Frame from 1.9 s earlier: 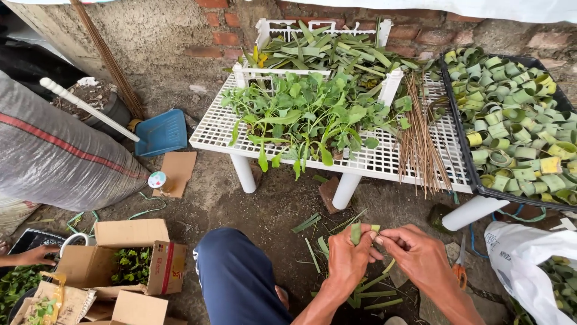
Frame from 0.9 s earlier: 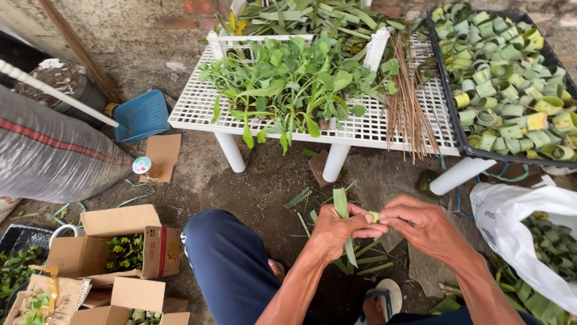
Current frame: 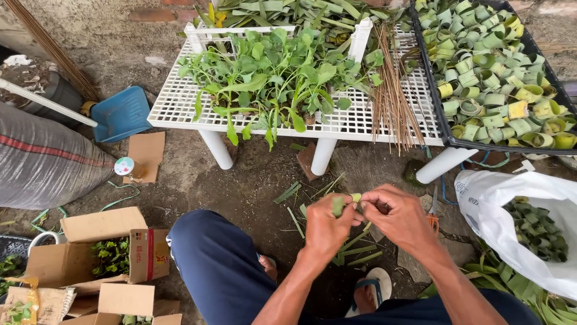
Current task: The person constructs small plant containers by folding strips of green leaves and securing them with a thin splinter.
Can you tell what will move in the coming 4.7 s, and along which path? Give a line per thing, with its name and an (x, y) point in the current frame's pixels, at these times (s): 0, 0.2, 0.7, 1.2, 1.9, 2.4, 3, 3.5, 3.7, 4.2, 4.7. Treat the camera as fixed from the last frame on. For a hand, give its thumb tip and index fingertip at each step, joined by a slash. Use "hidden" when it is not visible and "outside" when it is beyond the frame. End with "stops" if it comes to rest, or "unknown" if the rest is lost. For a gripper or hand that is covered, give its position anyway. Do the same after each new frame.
green leaf strip for a ring: (337, 207) (348, 210) (343, 212) (324, 203) (336, 220) (348, 220) (364, 216) (358, 193) (361, 192) (363, 196) (361, 199)
left hand: (355, 209)/(357, 202) (354, 206)/(360, 202) (350, 205)/(356, 199) (351, 201)/(351, 198) (332, 188)/(340, 196) (359, 197)/(362, 203) (363, 201)/(365, 207) (349, 196)/(353, 197) (352, 201)/(346, 179) (347, 197)/(356, 188) (359, 206)/(352, 202)
right hand: (369, 206)/(363, 202) (367, 206)/(363, 203) (365, 205)/(360, 203) (362, 203)/(362, 199) (527, 131)/(529, 135) (439, 164)/(443, 156) (385, 184)/(376, 181) (373, 201)/(368, 191) (367, 202)/(368, 185) (369, 202)/(366, 197) (368, 199)/(367, 196)

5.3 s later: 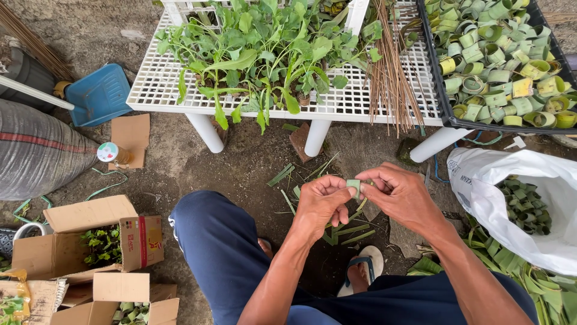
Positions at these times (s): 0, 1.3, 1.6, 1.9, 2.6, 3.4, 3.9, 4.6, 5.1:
green leaf strip for a ring: (353, 188) (350, 175) (354, 179) (344, 178) (347, 187) (353, 175) (345, 173) hidden hidden
thin wooden splinter: (368, 183) hidden hidden (361, 187) (361, 193) hidden hidden hidden hidden
left hand: (354, 191)/(349, 191) (349, 183)/(349, 177) (352, 185)/(353, 181) (344, 181)/(343, 178) (347, 190)/(347, 189) (354, 187)/(356, 182) (346, 181)/(347, 182) (320, 209)/(326, 216) (320, 237)/(323, 237)
right hand: (365, 186)/(357, 176) (358, 189)/(353, 180) (359, 191)/(355, 185) (359, 189)/(354, 185) (364, 193)/(352, 188) (363, 184)/(357, 180) (373, 179)/(367, 176) (540, 71)/(540, 74) (537, 86)/(548, 68)

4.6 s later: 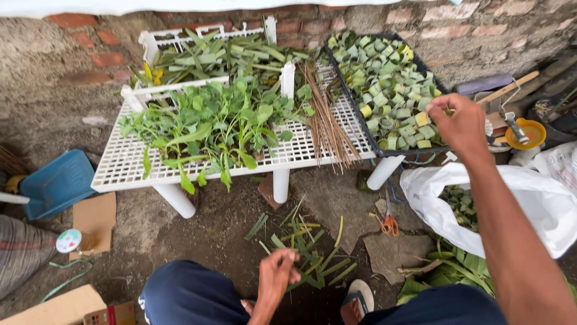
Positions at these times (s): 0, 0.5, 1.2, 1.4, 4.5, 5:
loose bunch of green and yellow leaf strips: hidden hidden hidden hidden (179, 66) (171, 28)
left hand: (293, 253)/(299, 259) (300, 282)/(303, 282) (272, 210)/(276, 211) (282, 209)/(284, 210) unknown
right hand: (428, 107)/(429, 109) (430, 118)/(432, 104) (410, 178)/(414, 165) (389, 184)/(389, 172) (182, 78)/(182, 76) (168, 39)/(189, 38)

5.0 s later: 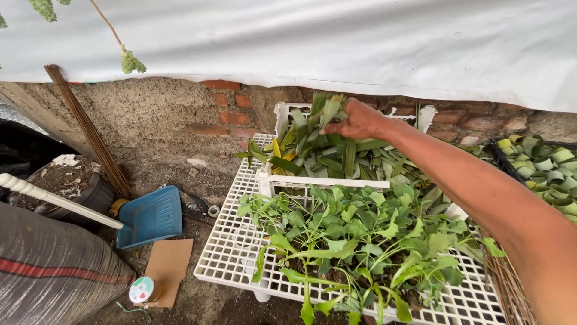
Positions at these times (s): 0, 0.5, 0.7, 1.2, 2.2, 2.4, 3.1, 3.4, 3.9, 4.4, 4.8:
loose bunch of green and yellow leaf strips: (323, 119) (359, 66) (391, 61) outside (499, 285) stops
fanned stack of green leaf strips: hidden hidden hidden hidden hidden hidden hidden hidden (465, 289) outside outside
right hand: (315, 130)/(337, 131) (353, 86)/(355, 72) (394, 74)/(386, 68) outside outside outside outside outside outside outside outside

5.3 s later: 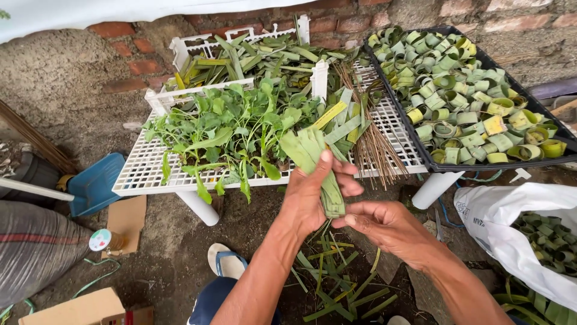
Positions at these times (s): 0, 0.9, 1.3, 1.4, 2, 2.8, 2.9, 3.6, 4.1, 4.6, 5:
fanned stack of green leaf strips: (317, 169) (340, 180) (367, 203) (369, 204) (371, 202) (351, 181) (357, 185) (359, 187) (341, 179) (346, 181) (352, 184)
light green leaf strip for a ring: hidden hidden (384, 196) (389, 202) (394, 208) (384, 201) (382, 201) (383, 203) (371, 188) (374, 188) (376, 189)
left hand: (332, 155)/(345, 168) (352, 190)/(363, 177) (385, 211)/(385, 207) (391, 213)/(388, 208) (390, 225)/(387, 221) (377, 199)/(376, 176) (375, 198)/(379, 188) (387, 208)/(380, 204) (373, 192)/(371, 186) (374, 195)/(370, 185) (377, 197)/(376, 191)
right hand: (349, 219)/(337, 218) (408, 195)/(387, 177) (402, 191)/(403, 168) (409, 188)/(403, 172) (411, 184)/(409, 173) (389, 204)/(391, 185) (390, 206)/(391, 193) (395, 201)/(392, 192) (407, 197)/(394, 175) (389, 205)/(389, 188) (388, 209)/(389, 191)

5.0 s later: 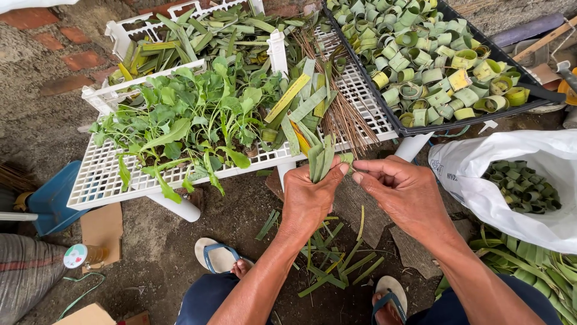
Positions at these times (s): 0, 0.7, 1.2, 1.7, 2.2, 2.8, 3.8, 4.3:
thin wooden splinter: (358, 171) (365, 169) (372, 173) (372, 174) (371, 180) hidden (426, 180) (463, 160)
fanned stack of green leaf strips: (320, 160) (322, 160) (322, 166) (324, 166) (325, 169) (355, 172) (369, 132) (384, 57)
light green leaf strip for a ring: (345, 162) (352, 161) (355, 169) (356, 171) (355, 176) (366, 165) (393, 122) hidden
left hand: (347, 170)/(346, 164) (350, 173)/(355, 165) (351, 176)/(360, 170) (350, 174)/(354, 173) (350, 180)/(362, 174) (360, 183)/(365, 172) (379, 135)/(388, 126) (412, 66)/(406, 65)
right hand: (359, 180)/(359, 161) (364, 175)/(362, 164) (375, 174)/(364, 169) (375, 179)/(362, 169) (371, 179)/(362, 177) (374, 176)/(369, 169) (442, 138)/(431, 137) (489, 133)/(482, 129)

